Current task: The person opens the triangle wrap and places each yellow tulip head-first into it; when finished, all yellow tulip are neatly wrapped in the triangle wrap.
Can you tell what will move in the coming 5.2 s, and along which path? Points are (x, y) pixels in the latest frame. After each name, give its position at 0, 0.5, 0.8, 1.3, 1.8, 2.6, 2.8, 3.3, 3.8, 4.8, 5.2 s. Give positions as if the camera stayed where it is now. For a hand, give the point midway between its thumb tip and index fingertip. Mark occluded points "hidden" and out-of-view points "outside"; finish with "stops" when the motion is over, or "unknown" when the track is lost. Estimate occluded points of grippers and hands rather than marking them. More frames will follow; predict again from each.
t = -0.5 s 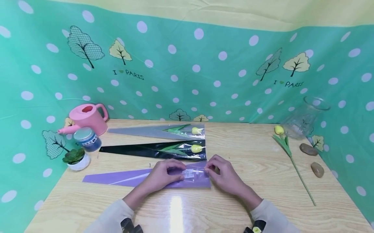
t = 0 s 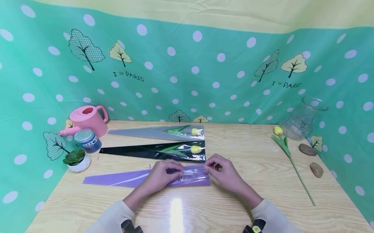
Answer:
yellow tulip with green stem: (290, 159) (290, 159) (290, 159) (290, 159) (287, 159) (265, 146) (256, 149) (243, 153) (225, 157) (225, 167) (226, 167)
right hand: (204, 169) (257, 152) (289, 154) (292, 161) (292, 161) (260, 151) (251, 152) (236, 156) (218, 161) (220, 160) (244, 160)

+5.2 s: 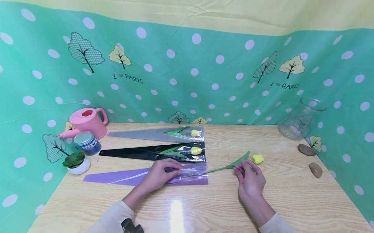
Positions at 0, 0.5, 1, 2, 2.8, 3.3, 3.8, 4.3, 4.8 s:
yellow tulip with green stem: (226, 168) (225, 167) (224, 164) (207, 164) (195, 166) (195, 167) (194, 167) stops
right hand: (243, 161) (243, 161) (243, 158) (226, 164) (214, 165) (233, 154) (230, 166) (227, 165) (226, 164)

